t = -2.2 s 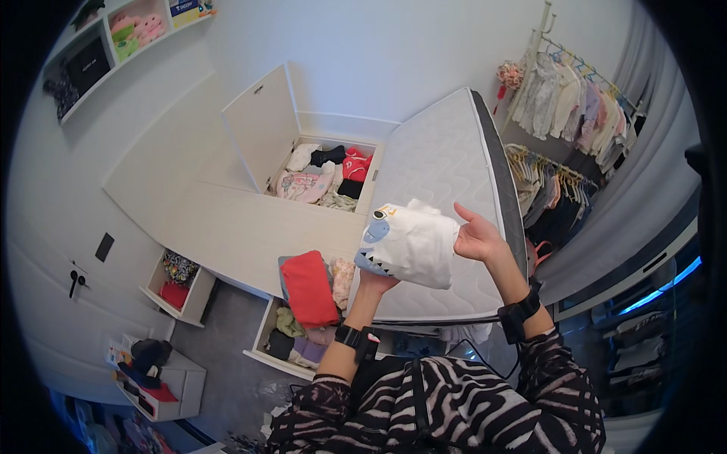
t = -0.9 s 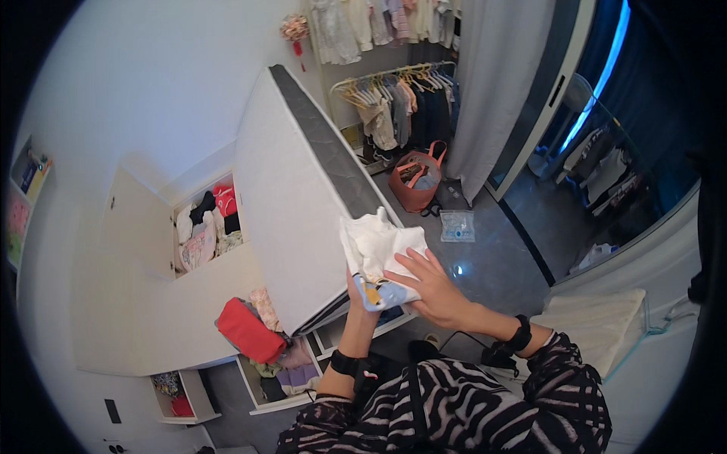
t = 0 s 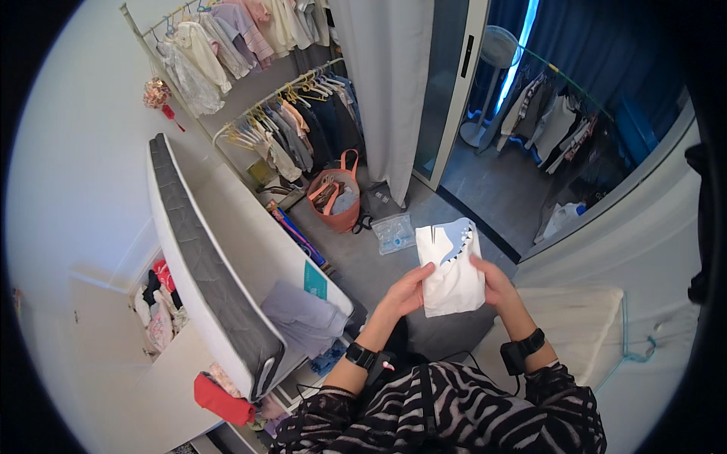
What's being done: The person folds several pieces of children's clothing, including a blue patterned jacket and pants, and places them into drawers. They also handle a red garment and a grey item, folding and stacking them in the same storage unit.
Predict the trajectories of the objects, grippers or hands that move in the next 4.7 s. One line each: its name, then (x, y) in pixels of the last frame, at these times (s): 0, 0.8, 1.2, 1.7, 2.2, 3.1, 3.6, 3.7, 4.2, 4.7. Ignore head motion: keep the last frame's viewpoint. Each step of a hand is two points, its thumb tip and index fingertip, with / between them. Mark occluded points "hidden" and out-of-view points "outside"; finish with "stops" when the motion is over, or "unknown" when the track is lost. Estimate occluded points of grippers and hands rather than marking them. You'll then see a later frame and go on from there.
white folded shirt with blue shark print: (450, 268) (386, 239) (390, 254) (407, 269) (404, 269) (379, 315) (361, 368) (350, 381) (316, 409) (303, 450)
clear plastic vacuum bag with blue valve: (394, 233) (394, 233) (394, 233) (397, 246) (389, 252) (368, 300) (334, 373) (322, 383) (289, 416) (277, 445)
left hand: (428, 262)/(444, 262) (387, 238)/(390, 239) (388, 252)/(390, 251) (407, 268)/(407, 267) (403, 267)/(402, 269) (383, 314)/(379, 316) (361, 369)/(362, 376) (351, 382)/(354, 387) (320, 415)/(320, 412) outside/(306, 449)
right hand: (467, 256)/(450, 253) (413, 217)/(416, 223) (410, 219)/(415, 219) (399, 229)/(402, 229) (394, 234)/(397, 231) (376, 292)/(375, 297) (358, 363)/(355, 365) (346, 374)/(345, 377) (297, 406)/(308, 408) (278, 436)/(285, 437)

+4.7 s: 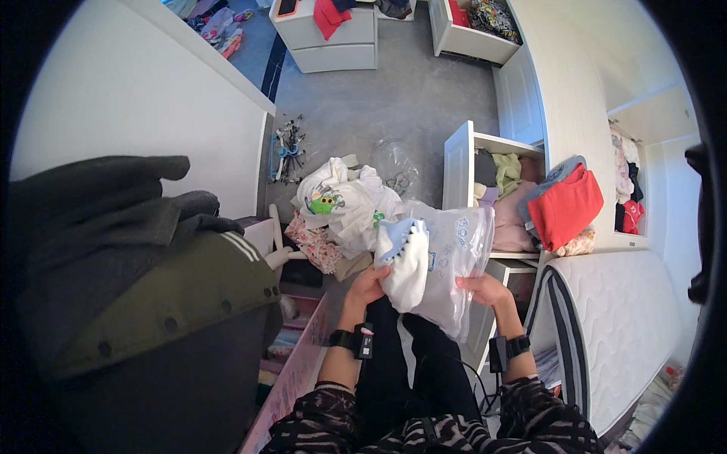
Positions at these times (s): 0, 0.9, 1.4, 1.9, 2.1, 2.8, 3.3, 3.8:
white folded shirt with blue shark print: (403, 262) (385, 160) (394, 147) (408, 146) (407, 152) (434, 157) (430, 164) (386, 149)
clear plastic vacuum bag with blue valve: (448, 261) (409, 164) (386, 140) (366, 135) (377, 149) (366, 170) (386, 176) (369, 185)
left hand: (388, 271)/(398, 259) (381, 164)/(374, 154) (377, 149)/(376, 139) (392, 110)/(383, 119) (391, 110)/(387, 117) (393, 131)/(393, 112) (411, 142)/(409, 124) (359, 143)/(353, 131)
right hand: (459, 280)/(447, 272) (428, 142)/(431, 134) (403, 140)/(405, 134) (410, 153)/(412, 137) (413, 157)/(414, 140) (433, 146)/(416, 122) (419, 151)/(420, 144) (412, 150)/(409, 147)

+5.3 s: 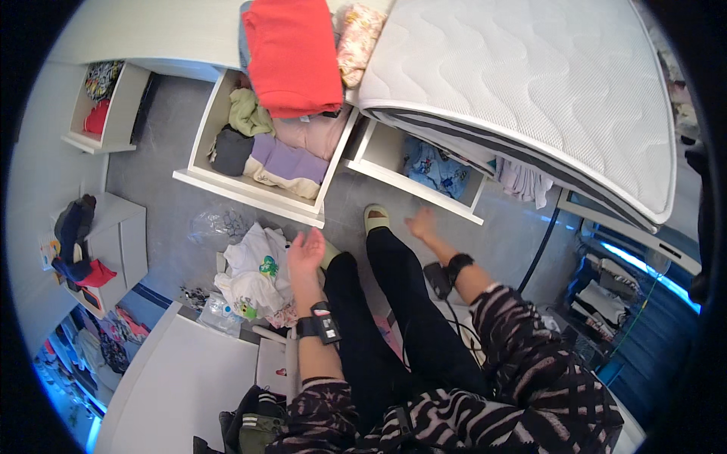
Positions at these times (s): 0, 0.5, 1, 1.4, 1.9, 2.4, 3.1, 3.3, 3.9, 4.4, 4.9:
white wooden drawer: (418, 170) (419, 184) (416, 206) (430, 214) stops
blue patterned fleece pants: (435, 168) (435, 168) (435, 168) (428, 208) (468, 254) (575, 414) hidden hidden hidden hidden hidden
left hand: (297, 233)/(310, 230) (338, 235)/(346, 234) (363, 245)/(368, 246) (360, 250)/(366, 249) (411, 270)/(396, 254) (537, 416)/(582, 333) unknown
right hand: (402, 221)/(417, 210) (409, 223)/(420, 215) (401, 256)/(404, 257) (402, 237)/(404, 231) (427, 318)/(419, 309) (595, 437)/(638, 417) unknown

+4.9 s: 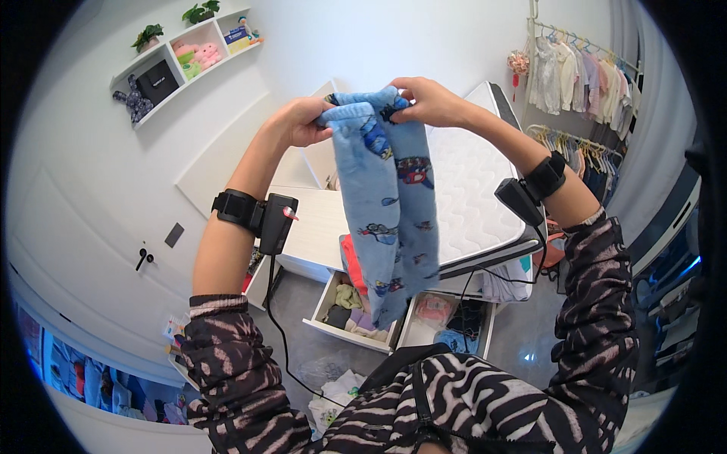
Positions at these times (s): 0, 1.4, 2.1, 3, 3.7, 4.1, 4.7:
blue patterned fleece pants: (386, 193) (383, 182) (373, 173) (300, 218) (361, 261) (351, 274) (390, 278)
left hand: (340, 110)/(345, 116) (336, 194)/(329, 171) (344, 211)/(340, 196) (376, 289)/(388, 284) (342, 299)/(357, 294) (340, 296)/(354, 290) (380, 335)/(380, 338)
right hand: (388, 116)/(383, 97) (392, 95)/(408, 73) (364, 49)/(391, 34) (215, 46)/(223, 43) (416, 198)/(400, 211) (400, 230)/(411, 231) (374, 256)/(366, 236)

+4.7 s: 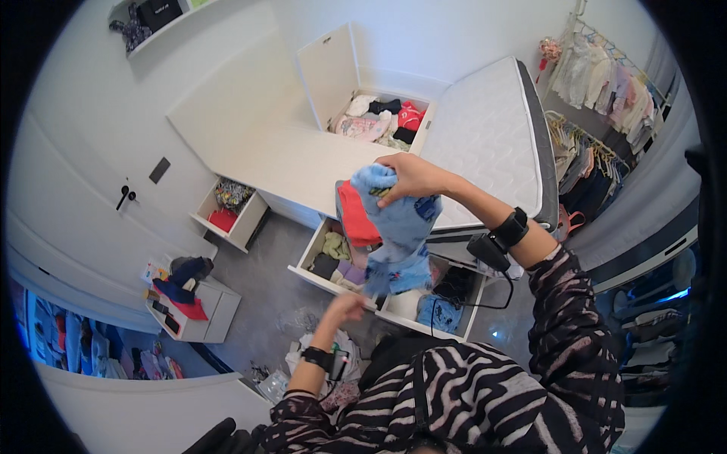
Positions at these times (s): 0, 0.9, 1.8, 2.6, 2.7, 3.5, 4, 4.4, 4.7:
blue patterned fleece pants: (398, 230) (376, 177) (269, 110) (305, 180) stops
left hand: (370, 294)/(369, 296) (313, 219)/(344, 214) (255, 125)/(252, 124) (313, 213)/(310, 207) (313, 213)/(310, 208) (311, 202)/(311, 203) (286, 187)/(280, 190) (309, 197)/(300, 180) (312, 190)/(298, 176)
right hand: (384, 201)/(376, 176) (384, 120)/(368, 83) (284, 60)/(271, 56) (328, 176)/(320, 173) (326, 173)/(318, 171) (325, 193)/(314, 185) (312, 176)/(311, 177) (309, 187)/(302, 178) (314, 186)/(314, 179)

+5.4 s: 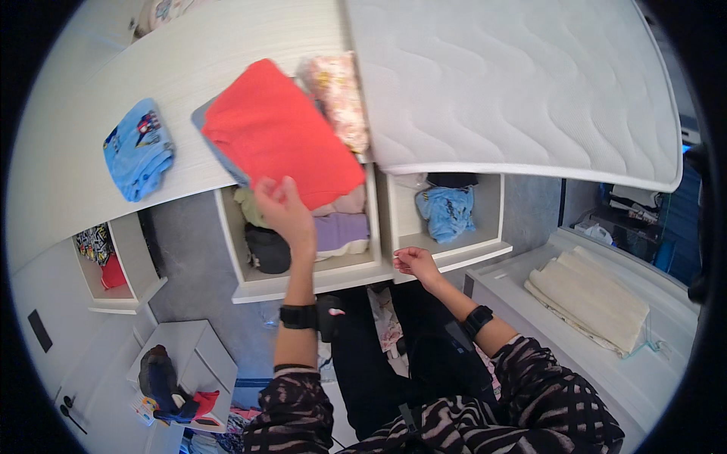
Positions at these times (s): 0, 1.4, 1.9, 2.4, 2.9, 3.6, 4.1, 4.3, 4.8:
blue patterned fleece jacket: (445, 212) (477, 252) hidden hidden hidden hidden hidden hidden hidden
left hand: (286, 178)/(269, 179) (415, 273)/(417, 257) unknown
right hand: (399, 253)/(394, 255) (539, 272)/(526, 232) (593, 424)/(623, 371) outside/(496, 449) unknown

